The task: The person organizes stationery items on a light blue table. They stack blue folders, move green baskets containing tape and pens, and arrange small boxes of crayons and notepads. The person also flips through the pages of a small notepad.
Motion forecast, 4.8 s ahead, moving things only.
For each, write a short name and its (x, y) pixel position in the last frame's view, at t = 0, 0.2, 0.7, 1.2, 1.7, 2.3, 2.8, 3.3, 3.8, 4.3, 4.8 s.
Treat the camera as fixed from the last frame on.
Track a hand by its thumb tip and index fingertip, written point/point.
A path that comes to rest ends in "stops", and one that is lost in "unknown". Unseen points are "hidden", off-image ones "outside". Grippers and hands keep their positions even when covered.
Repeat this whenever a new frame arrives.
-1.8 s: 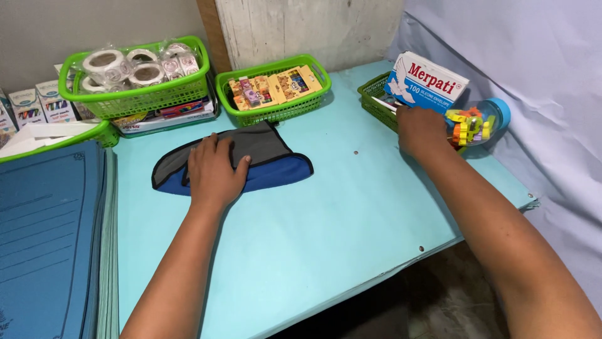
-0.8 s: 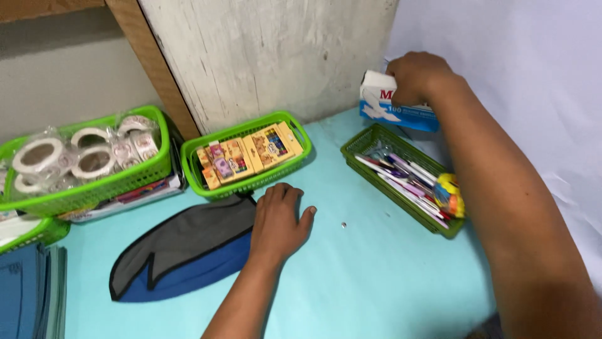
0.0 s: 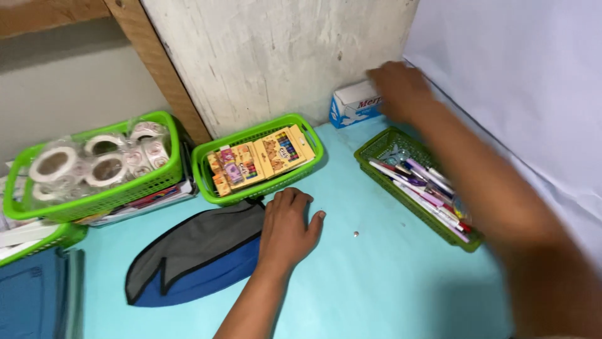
dark green basket of pens: (419, 190) (419, 190) (419, 190) (419, 190) (419, 190) (419, 190) (419, 190) (419, 190) (419, 190) (450, 200) (465, 195)
jar of colorful pieces with blue lid: (474, 203) (474, 203) (469, 218) (426, 116) (399, 117) (399, 112) (404, 112) stops
right hand: (382, 104)/(370, 75) (426, 163)/(422, 126) (460, 254)/(440, 179) (423, 146)/(421, 96) (406, 124)/(391, 112) (412, 121)/(393, 104) (418, 128)/(405, 101) (409, 132)/(404, 106) (425, 137)/(413, 107) (423, 209)/(443, 174) (442, 205)/(456, 181)

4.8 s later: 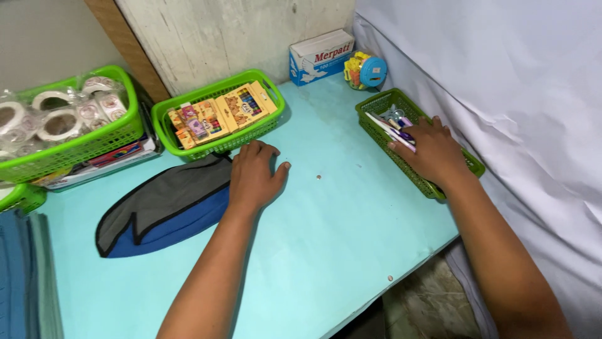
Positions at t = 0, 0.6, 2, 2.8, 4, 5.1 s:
green basket of crayons and erasers: (218, 115) (218, 115) (223, 227) (236, 220) stops
green basket of tape rolls: (61, 124) (61, 124) (61, 124) (62, 128) (280, 113) (240, 108)
yellow crayon box: (245, 105) (245, 105) (241, 219) hidden (255, 211) (255, 211)
yellow crayon box: (206, 121) (206, 121) (199, 233) (207, 229) stops
left hand: (286, 165)/(277, 155) (262, 153)/(258, 147) (56, 196)/(50, 196) (61, 191)/(78, 193) (67, 188)/(83, 191) (73, 186)/(89, 190)
right hand: (394, 148)/(405, 129) (292, 138)/(295, 103) (241, 241)/(246, 232) (127, 105)/(137, 123) (329, 102)/(326, 120) (259, 124)/(290, 94)

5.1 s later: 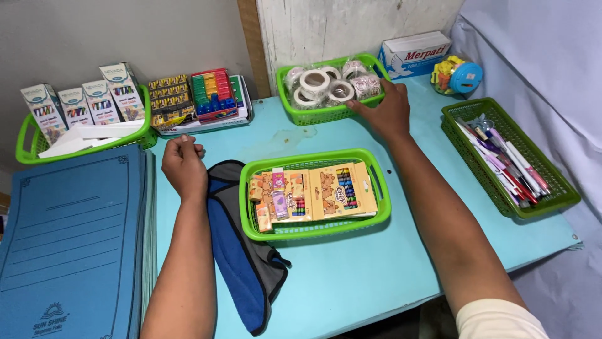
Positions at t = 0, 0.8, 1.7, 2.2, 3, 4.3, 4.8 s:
tray of multicolored sharpeners: (214, 94) (214, 94) (214, 94) (211, 94) (210, 90) (402, 101) (413, 90)
right hand: (348, 107)/(382, 81) (305, 105)/(314, 73) (326, 108)/(362, 52) (214, 133)/(220, 69) (210, 119)/(222, 75) (384, 120)/(400, 91) (399, 102)/(399, 80)

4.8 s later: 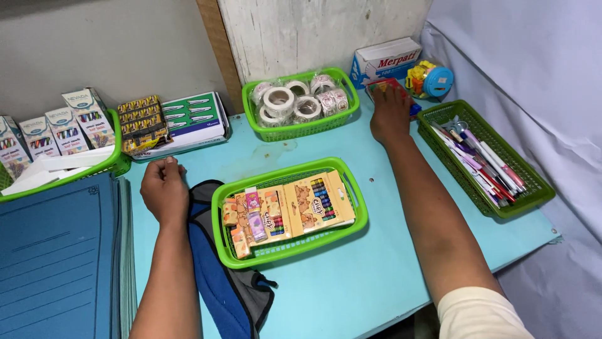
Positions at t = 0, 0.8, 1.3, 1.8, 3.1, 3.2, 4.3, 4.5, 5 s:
yellow and black pack: (143, 124) (143, 124) (144, 118) (148, 119) (369, 127) (370, 121) (368, 107) stops
left hand: (171, 159)/(176, 165) (174, 157)/(176, 164) (169, 164)/(134, 150) (162, 165)/(145, 152) (191, 160)/(191, 158) (192, 159)/(193, 158) (194, 155)/(196, 157) (195, 155)/(195, 157) (214, 144)/(197, 108)
right hand: (379, 109)/(377, 87) (258, 119)/(257, 97) (126, 156)/(154, 107) (159, 144)/(169, 102) (361, 145)/(388, 109) (359, 138)/(387, 107) (361, 130)/(382, 102) (364, 132)/(383, 106) (353, 137)/(362, 111)

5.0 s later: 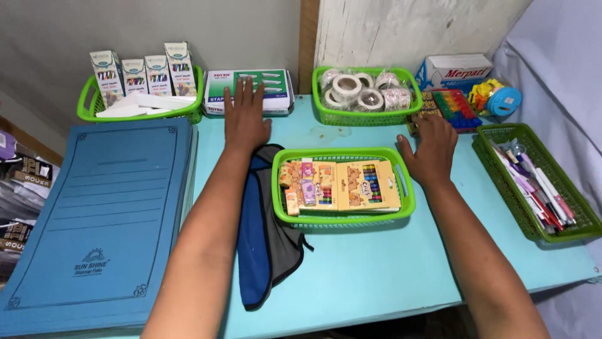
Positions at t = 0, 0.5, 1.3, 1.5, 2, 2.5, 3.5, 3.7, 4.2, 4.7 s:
green and white stapler box: (249, 92) (259, 102) (254, 102) stops
yellow crayon box: (368, 185) (368, 185) (355, 188) (352, 187) (380, 159) (442, 173) (449, 166) stops
pink eraser: (307, 169) (307, 169) (307, 169) (307, 169) (307, 169) (307, 169) (307, 169) (307, 169) (300, 172) (291, 183)
left hand: (267, 119)/(262, 82) (275, 129)/(276, 102) (296, 164)/(290, 140) (286, 165)/(285, 147) (287, 161)/(285, 144) (277, 157)/(286, 147) stops
right hand: (400, 141)/(416, 118) (403, 137)/(417, 118) (348, 189)/(350, 175) (348, 194)/(349, 165) (377, 146)/(383, 133) (456, 171)/(463, 153) (349, 180)/(352, 175) (344, 177)/(344, 167) (304, 195)/(309, 163) (303, 202)/(298, 169)

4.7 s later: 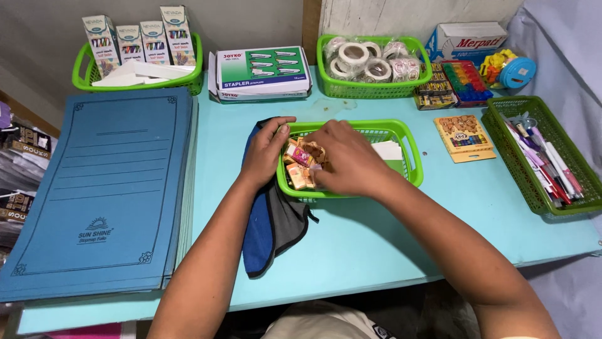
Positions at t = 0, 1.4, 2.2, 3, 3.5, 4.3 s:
yellow crayon box: (465, 138) (465, 138) (465, 138) (458, 130) (454, 126) (456, 123)
purple eraser: hidden (303, 131) (254, 113) (254, 125) (257, 126) (254, 117)
orange eraser: (315, 151) (316, 119) (319, 97) (446, 117) hidden hidden
left hand: (287, 127)/(295, 122) (301, 132)/(300, 103) (257, 111)/(249, 100) (255, 122)/(251, 112) (258, 123)/(254, 112) (255, 115)/(249, 105)
right hand: (315, 174)/(309, 141) (307, 132)/(310, 113) (310, 101)/(314, 87) (452, 116)/(456, 101) (452, 135)/(464, 110) (453, 121)/(470, 102)

